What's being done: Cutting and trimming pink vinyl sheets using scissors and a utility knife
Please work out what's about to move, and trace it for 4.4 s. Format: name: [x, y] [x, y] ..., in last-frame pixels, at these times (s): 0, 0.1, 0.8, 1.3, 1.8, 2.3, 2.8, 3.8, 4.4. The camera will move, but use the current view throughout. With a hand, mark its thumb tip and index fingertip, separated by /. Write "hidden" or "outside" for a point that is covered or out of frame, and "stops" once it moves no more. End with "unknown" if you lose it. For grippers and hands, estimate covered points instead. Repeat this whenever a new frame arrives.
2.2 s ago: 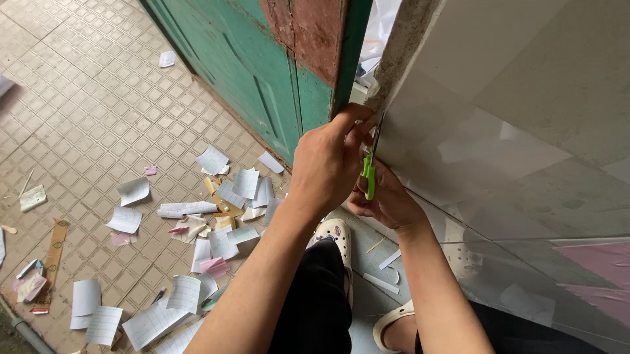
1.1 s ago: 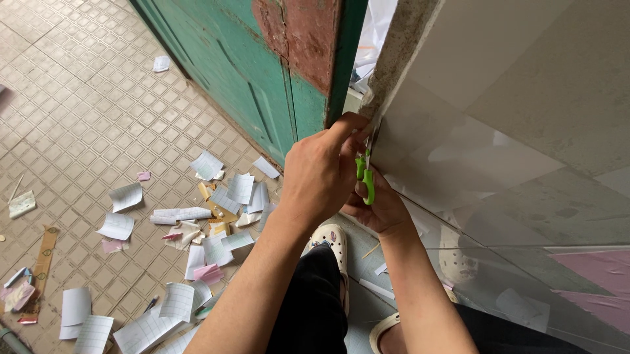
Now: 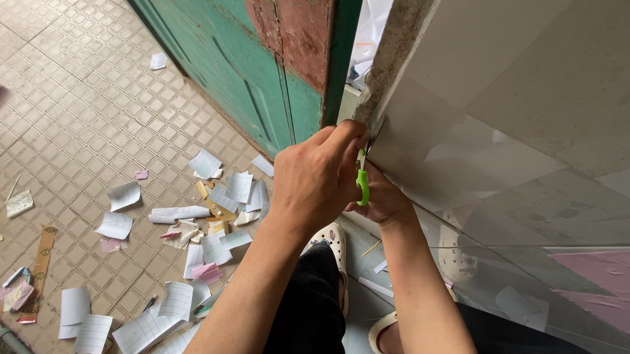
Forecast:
green-handled scissors: [362, 167] [365, 168] [360, 171] [364, 166] [360, 163] [361, 164] [358, 165] [362, 209] [361, 191]
right hand: [352, 175]/[351, 158] [351, 176]/[351, 159] [348, 178]/[350, 164] [336, 171]/[339, 157] [325, 165]/[328, 153] [328, 162]/[330, 152] [329, 164]/[330, 157] [330, 205]/[356, 162] [351, 186]/[374, 125]

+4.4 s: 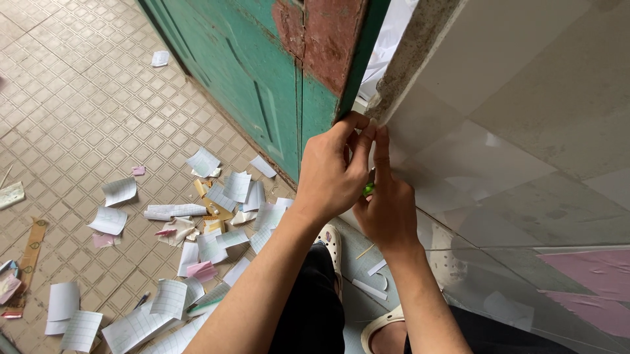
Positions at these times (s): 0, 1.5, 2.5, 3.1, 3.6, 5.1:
green-handled scissors: [369, 188] [372, 179] outside outside outside outside
left hand: [370, 129]/[373, 132] [352, 131]/[356, 148] outside outside outside outside
right hand: [359, 183]/[385, 126] [370, 164]/[384, 114] outside outside outside outside

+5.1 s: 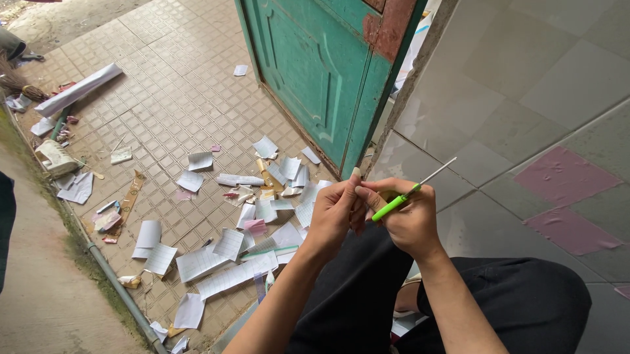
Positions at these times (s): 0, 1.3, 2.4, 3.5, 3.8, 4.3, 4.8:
green-handled scissors: [405, 196] [379, 155] [381, 118] [387, 108] [390, 105] [393, 103] [396, 104]
left hand: [355, 174]/[358, 210] [372, 162]/[376, 151] [385, 131]/[378, 127] [392, 113]/[395, 118] [396, 113]/[392, 120] [397, 108]/[403, 115] [390, 112]/[386, 117]
right hand: [355, 189]/[358, 185] [370, 159]/[367, 146] [409, 103]/[400, 95] [425, 109]/[417, 106] stops

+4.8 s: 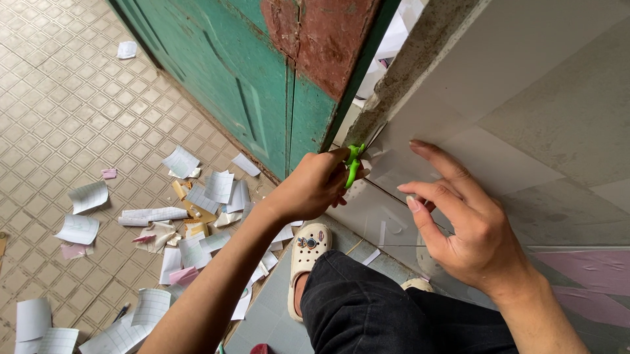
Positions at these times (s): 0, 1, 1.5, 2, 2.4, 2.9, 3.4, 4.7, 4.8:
green-handled scissors: [356, 155] [360, 154] [359, 150] [360, 152] [360, 152] [360, 152] [357, 152] [353, 194] [354, 198]
left hand: [348, 170]/[342, 180] [346, 171]/[343, 180] [369, 168]/[343, 169] [372, 171]/[344, 170] [366, 166]/[340, 170] [370, 169]/[345, 166] [357, 170]/[344, 161] [351, 214]/[339, 218] [360, 211]/[356, 221]
right hand: [416, 197]/[405, 190] [415, 196]/[402, 191] [416, 196]/[402, 191] [414, 196]/[402, 191] [413, 196]/[400, 191] [399, 186]/[390, 179] [394, 171]/[387, 167] [354, 209]/[345, 185] [379, 198]/[340, 174]

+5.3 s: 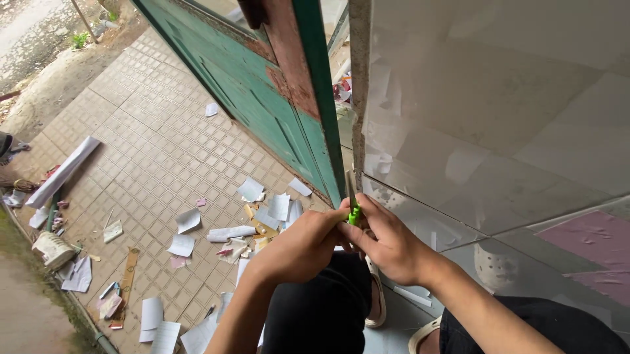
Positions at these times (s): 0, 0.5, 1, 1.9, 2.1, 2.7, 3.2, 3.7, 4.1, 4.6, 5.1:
green-handled scissors: [353, 209] [368, 200] [379, 202] [397, 197] [395, 199] [399, 201] [409, 202] [398, 203] [401, 204] [410, 203] [401, 205]
left hand: [343, 232]/[345, 245] [331, 148]/[335, 143] [354, 144]/[354, 133] [363, 148]/[357, 117] [368, 150]/[355, 114] [371, 157]/[358, 120] [380, 163]/[360, 126] [370, 159]/[356, 130] [370, 162]/[354, 135] [374, 162]/[362, 123] [367, 165]/[362, 125]
right hand: [346, 224]/[341, 211] [367, 206]/[368, 220] [394, 230]/[385, 234] [408, 229]/[399, 230] [406, 228]/[397, 227] [410, 229]/[399, 225] [418, 230]/[408, 226] [408, 230]/[400, 230] [410, 232]/[404, 233] [415, 237]/[409, 231] [396, 237]/[391, 232]

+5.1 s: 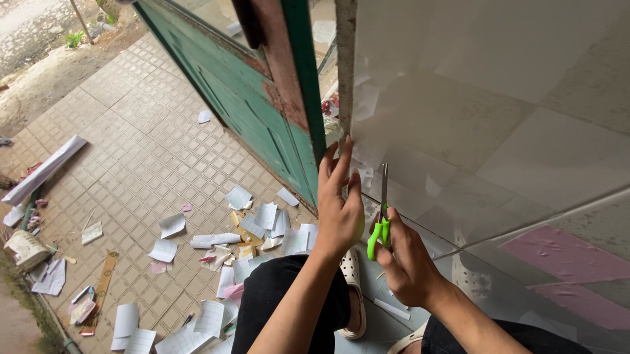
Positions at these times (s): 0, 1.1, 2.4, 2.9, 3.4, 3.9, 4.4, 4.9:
green-handled scissors: [382, 214] hidden [347, 158] [342, 183] [341, 181] [340, 179] [340, 184] [343, 183]
left hand: [352, 176]/[349, 138] [337, 183]/[337, 183] [346, 177]/[345, 176] [349, 165]/[340, 160] [337, 156]/[338, 142] [329, 148]/[339, 141] [337, 151]/[338, 142] [335, 152]/[337, 144]
right hand: [376, 244]/[372, 241] [313, 194]/[312, 200] [337, 185]/[338, 183] [331, 184]/[334, 181] [327, 191]/[331, 184] [322, 182]/[325, 183] [326, 197]/[322, 192] [340, 205]/[326, 182]

